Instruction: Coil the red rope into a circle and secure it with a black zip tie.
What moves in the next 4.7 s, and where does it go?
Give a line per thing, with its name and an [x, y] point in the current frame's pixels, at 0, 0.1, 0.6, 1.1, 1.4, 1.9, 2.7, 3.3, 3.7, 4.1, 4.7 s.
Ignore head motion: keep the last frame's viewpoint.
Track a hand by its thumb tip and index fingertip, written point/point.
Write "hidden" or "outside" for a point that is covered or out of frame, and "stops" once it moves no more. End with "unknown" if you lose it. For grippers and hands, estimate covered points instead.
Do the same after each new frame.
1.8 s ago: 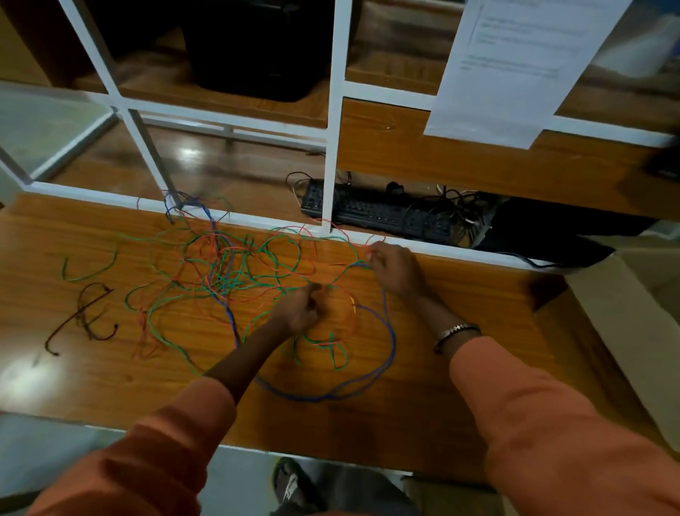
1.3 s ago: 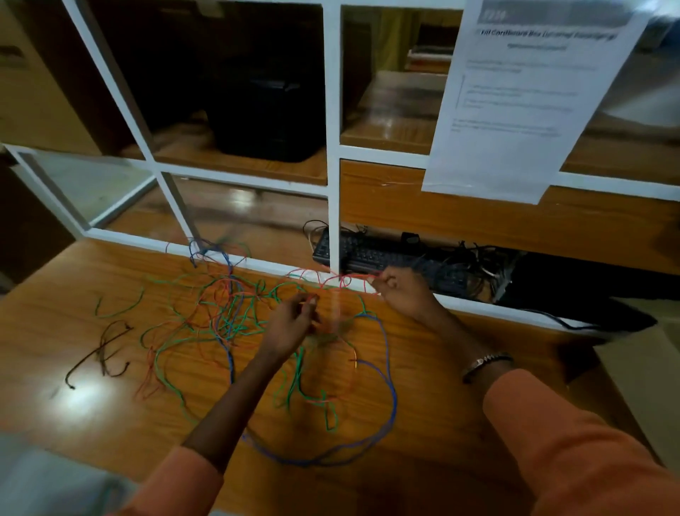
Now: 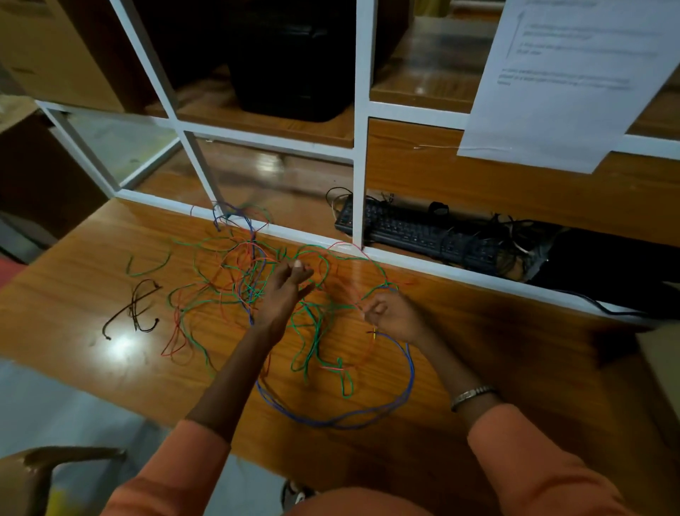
red rope: [338, 291] [339, 292] [326, 291] [334, 304] [335, 298] [349, 295] [355, 243] [355, 252] [342, 270] [344, 273] [436, 244]
left hand: [301, 262]/[309, 271] [309, 270]/[318, 280] [297, 265]/[303, 274] [294, 282]/[301, 292] [273, 274]/[281, 284] [332, 291]/[322, 271] [341, 263]/[348, 278] [346, 258]/[344, 266] [336, 248]/[334, 258] [327, 237]/[321, 271] [364, 281]/[352, 303]
right hand: [364, 319]/[369, 319] [357, 298]/[363, 291] [337, 304]/[347, 291] [350, 347]/[358, 350] [381, 322]/[375, 323] [380, 296]/[369, 301] [381, 222]/[375, 231] [379, 223]/[364, 223] [337, 264]/[329, 273] [356, 243]/[370, 271] [428, 235]/[442, 218]

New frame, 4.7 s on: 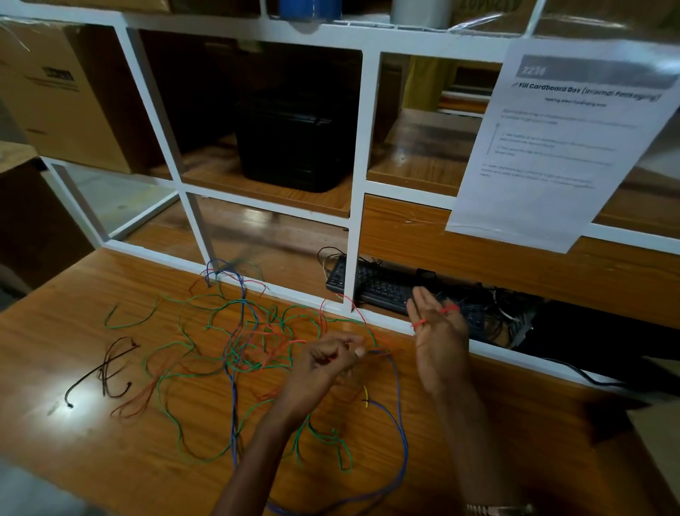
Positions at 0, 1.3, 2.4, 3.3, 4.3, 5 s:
red rope: [430, 317] [407, 323] [380, 335] [353, 356] [405, 323] [372, 387]
left hand: [360, 353]/[347, 376] [364, 357]/[353, 394] [328, 318]/[320, 347] [345, 323]/[348, 314] [326, 326]/[319, 309] [323, 314]/[331, 317]
right hand: [422, 307]/[434, 289] [420, 296]/[417, 289] [395, 305]/[382, 340] [350, 323]/[344, 357] [418, 308]/[412, 325] [344, 366]/[359, 422]

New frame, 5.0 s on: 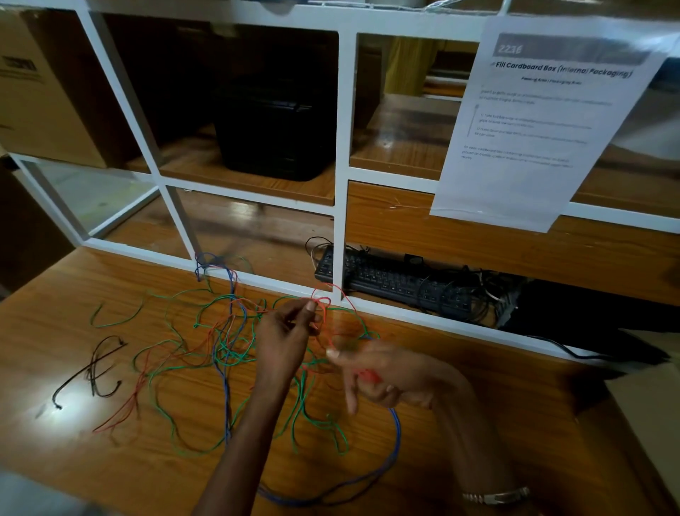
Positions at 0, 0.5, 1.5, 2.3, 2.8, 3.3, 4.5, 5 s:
red rope: [361, 370] [409, 304] [336, 368] [411, 327] [363, 346] [426, 305] [416, 305] [385, 347]
left hand: [311, 302]/[319, 304] [301, 332]/[299, 344] [293, 310]/[293, 321] [351, 345]/[345, 368] [328, 319]/[330, 322] [368, 344]/[364, 371] [353, 336]/[352, 360] [344, 310]/[339, 335]
right hand: [332, 351]/[349, 404] [445, 275]/[406, 262] [327, 328]/[308, 405] [399, 298]/[384, 305] [361, 308]/[344, 378] [466, 277]/[412, 268] [456, 275]/[393, 268] [380, 298]/[352, 333]

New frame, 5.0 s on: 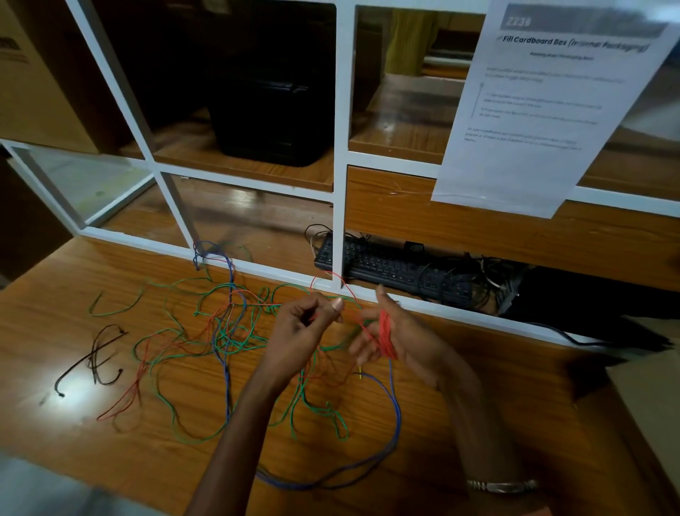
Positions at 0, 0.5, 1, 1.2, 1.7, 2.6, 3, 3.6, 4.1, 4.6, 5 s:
red rope: [385, 335] [377, 313] [418, 304] [382, 329] [354, 331] [376, 344] [370, 332] [406, 316] [363, 342] [427, 296] [390, 322]
left hand: [343, 299]/[338, 324] [327, 306]/[330, 321] [352, 336]/[345, 338] [344, 318]/[341, 320] [321, 310]/[325, 311] [345, 309]/[339, 308] [332, 301]/[326, 313] [341, 321]/[346, 337] [332, 312]/[334, 316] [356, 325]/[359, 347] [359, 334]/[352, 345]
right hand: [379, 287]/[352, 322] [385, 272]/[342, 312] [425, 267]/[409, 262] [380, 284]/[351, 307] [359, 284]/[329, 353] [369, 300]/[349, 324] [386, 278]/[329, 347] [418, 267]/[381, 293] [369, 285]/[316, 374] [496, 273]/[411, 256] [376, 283]/[355, 323]

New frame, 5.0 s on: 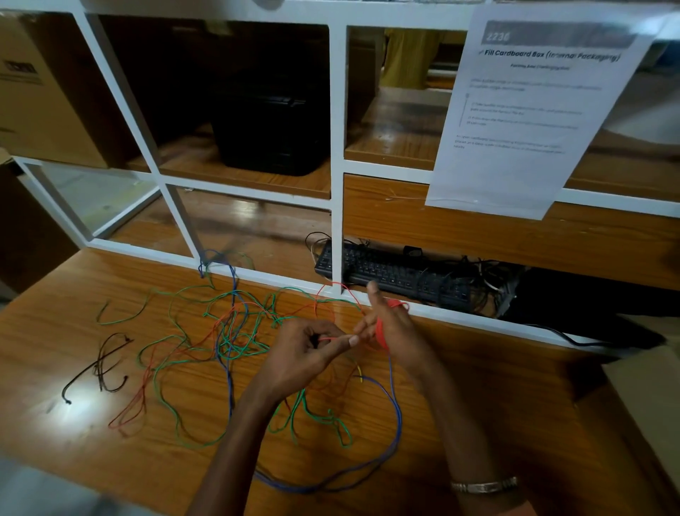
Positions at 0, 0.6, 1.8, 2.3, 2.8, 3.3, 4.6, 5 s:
red rope: [386, 321] [369, 342] [353, 352] [351, 350] [346, 341] [325, 339] [320, 389] [225, 383]
left hand: [356, 333]/[350, 344] [332, 335]/[340, 337] [373, 371]/[364, 330] [373, 366]/[361, 335] [367, 349]/[358, 328] [316, 314]/[325, 325] [303, 379]/[303, 368] [207, 377]/[212, 369]
right hand: [372, 284]/[352, 324] [372, 297]/[341, 383] [355, 293]/[332, 359] [352, 302]/[329, 351] [338, 303]/[330, 339] [316, 363]/[315, 331] [323, 358]/[318, 363] [230, 357]/[225, 360]

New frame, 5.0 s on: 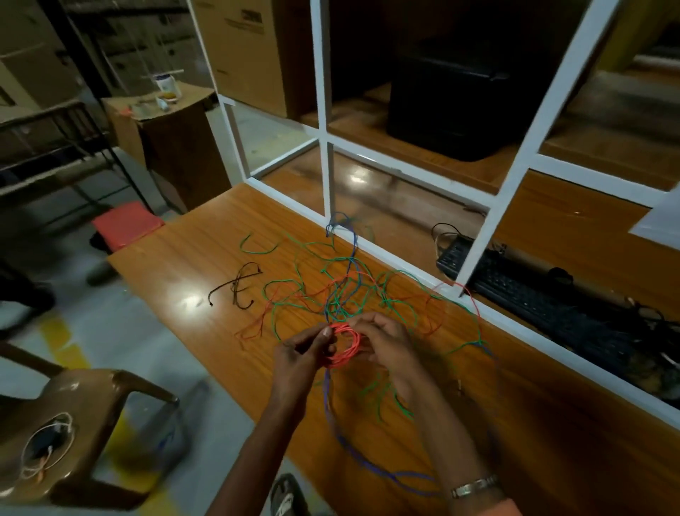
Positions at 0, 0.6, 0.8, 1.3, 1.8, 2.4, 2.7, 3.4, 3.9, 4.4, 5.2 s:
red rope: [341, 345] [206, 304] [199, 303] [202, 299] [224, 272] [269, 254] [291, 266] [324, 292] [310, 290] [310, 290] [326, 289]
black zip tie: [239, 273] [239, 273] [239, 273] [237, 269] [268, 241] [276, 265] [290, 257] [316, 276] [306, 272] [307, 273] [324, 269]
left hand: [329, 333]/[333, 327] [194, 293]/[198, 291] [187, 293]/[192, 290] [192, 289]/[196, 288] [213, 264]/[217, 262] [261, 248]/[263, 242] [280, 258]/[285, 252] [312, 282]/[315, 276] [305, 279]/[308, 275] [307, 277]/[309, 275] [326, 278]/[328, 275]
right hand: [352, 323]/[347, 325] [249, 282]/[247, 287] [248, 267]/[246, 263] [253, 259]/[248, 262] [277, 262]/[278, 261] [292, 281]/[285, 287] [296, 281]/[291, 283] [323, 302]/[324, 299] [318, 283]/[328, 280] [323, 292]/[320, 283] [338, 278]/[339, 273]

